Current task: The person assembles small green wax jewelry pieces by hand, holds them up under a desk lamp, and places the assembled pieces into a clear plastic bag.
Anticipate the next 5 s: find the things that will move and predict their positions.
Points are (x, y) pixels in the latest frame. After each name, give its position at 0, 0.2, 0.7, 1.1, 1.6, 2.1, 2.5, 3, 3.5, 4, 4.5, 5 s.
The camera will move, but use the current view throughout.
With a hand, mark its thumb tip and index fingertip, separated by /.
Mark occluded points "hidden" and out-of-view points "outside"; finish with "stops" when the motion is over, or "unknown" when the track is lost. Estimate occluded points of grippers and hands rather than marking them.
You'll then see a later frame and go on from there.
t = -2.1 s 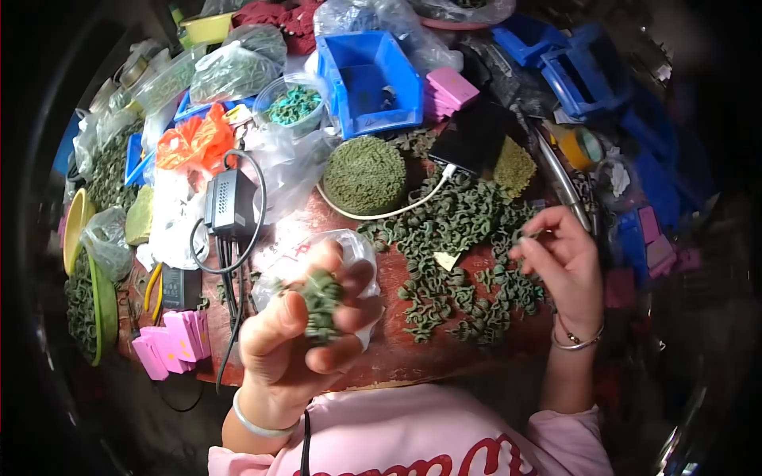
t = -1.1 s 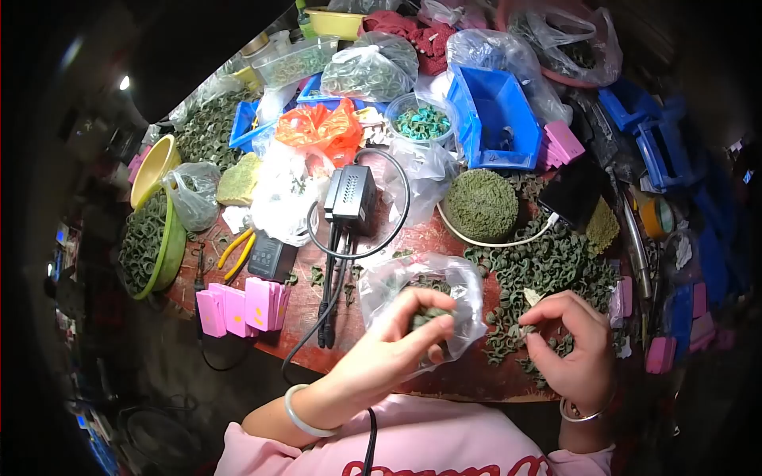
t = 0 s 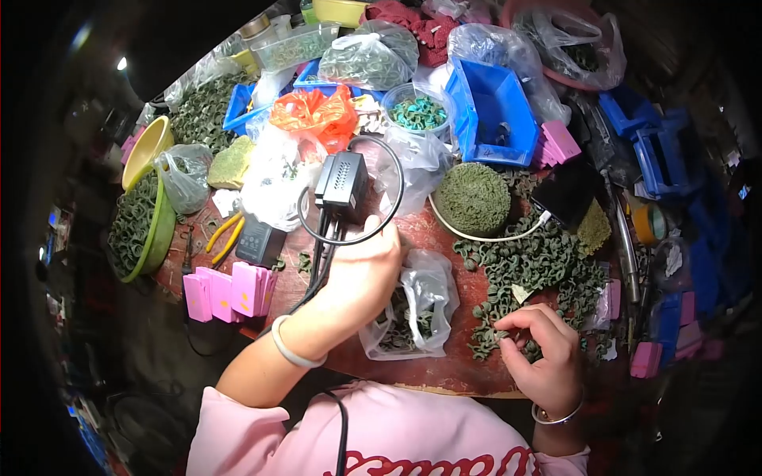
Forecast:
green wax jewelry piece: (501, 333) (512, 335) (509, 301) (406, 194) (232, 127) (230, 134) (406, 278) hidden hidden hidden hidden hidden
green wax jewelry piece: hidden hidden hidden hidden hidden hidden hidden hidden (502, 286) (288, 116) (318, 125) (396, 219)
left hand: (394, 253)/(387, 240) (399, 257)/(391, 245) (421, 309)/(414, 292) (388, 250)/(362, 210) (238, 184)/(227, 146) (235, 173)/(254, 144) (377, 307)/(403, 241) (449, 338)/(447, 329) (502, 307)/(510, 310) (280, 158)/(332, 166) (319, 167)/(354, 161) (388, 245)/(391, 242)
right hand: (510, 338)/(507, 325) (518, 339)/(517, 325) (520, 308)/(521, 290) (500, 295)/(517, 244) (535, 313)/(542, 289) (529, 318)/(533, 298) (575, 293)/(584, 280) (561, 256)/(565, 251) (512, 317)/(526, 310) (543, 266)/(547, 255) (538, 259)/(545, 245) (543, 260)/(549, 252)

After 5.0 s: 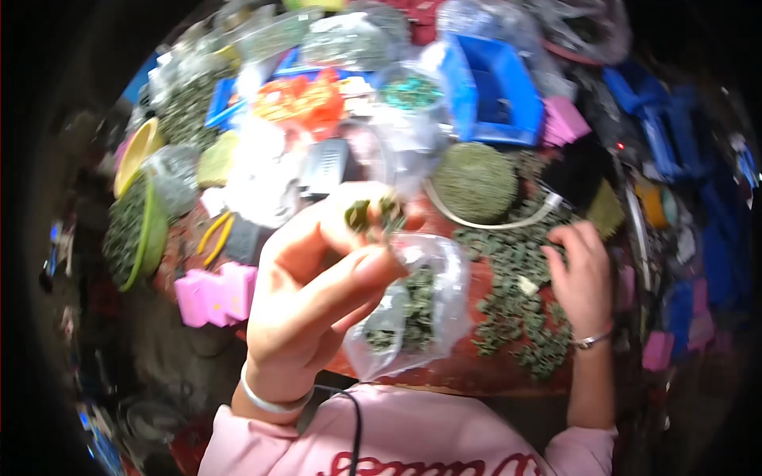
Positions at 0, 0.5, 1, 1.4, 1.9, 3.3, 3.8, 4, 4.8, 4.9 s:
green wax jewelry piece: (375, 218) (422, 317) hidden hidden hidden hidden hidden hidden hidden hidden
green wax jewelry piece: hidden hidden hidden hidden hidden (272, 146) (251, 142) (265, 137) (409, 276) (446, 304)
left hand: (366, 252)/(370, 247) (414, 347)/(405, 301) (434, 314)/(436, 317) (467, 302)/(463, 308) (467, 300)/(464, 306) (286, 199)/(256, 172) (277, 216)/(229, 171) (283, 195)/(227, 151) (397, 308)/(420, 255) (444, 319)/(445, 307)
right hand: (554, 249)/(561, 241) (548, 240)/(555, 232) (565, 244)/(565, 233) (549, 239)/(550, 222) (539, 254)/(544, 232) (500, 322)/(504, 307) (502, 322)/(505, 306) (502, 322)/(504, 307) (582, 264)/(586, 259) (578, 257)/(583, 247)

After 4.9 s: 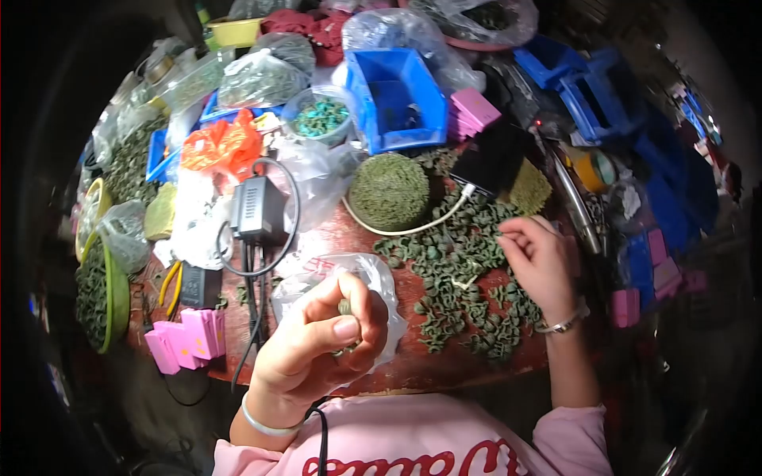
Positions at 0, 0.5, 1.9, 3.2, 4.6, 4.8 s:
green wax jewelry piece: hidden hidden (205, 162) (106, 196) (137, 188) (136, 188)
left hand: (344, 322)/(350, 311) (373, 292)/(375, 297) (209, 214)/(229, 200) (123, 250)/(139, 206) (139, 230)/(157, 197) (139, 232)/(156, 196)
right hand: (502, 239)/(505, 229) (484, 222)/(487, 218) (439, 281)/(441, 267) (449, 276)/(462, 287) (438, 290)/(450, 295) unknown

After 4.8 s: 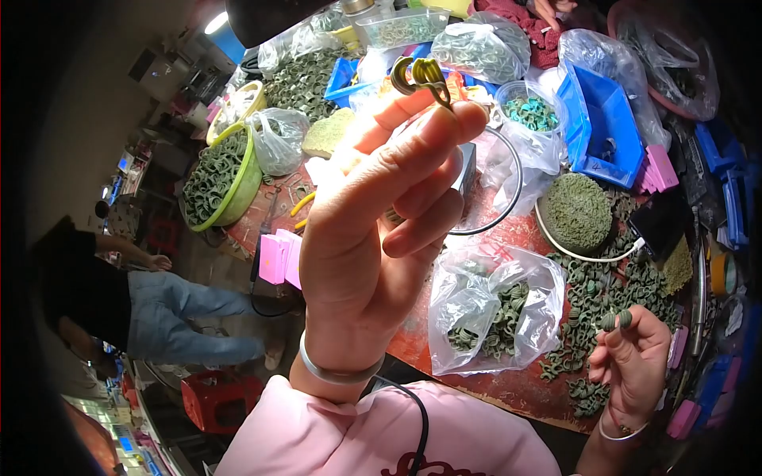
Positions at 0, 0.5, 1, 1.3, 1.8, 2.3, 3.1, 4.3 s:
green wax jewelry piece: (420, 77) (438, 99) (570, 272) (538, 266) (483, 256) (490, 253) (436, 190) hidden
green wax jewelry piece: (616, 321) (616, 319) (654, 272) (657, 199) (433, 128) (406, 92) (457, 242) hidden
left hand: (397, 124)/(444, 100) (423, 155)/(454, 95) (568, 306)/(573, 261) (535, 296)/(538, 251) (479, 281)/(480, 246) (489, 274)/(492, 243) (434, 226)/(430, 182) (519, 300)/(545, 323)

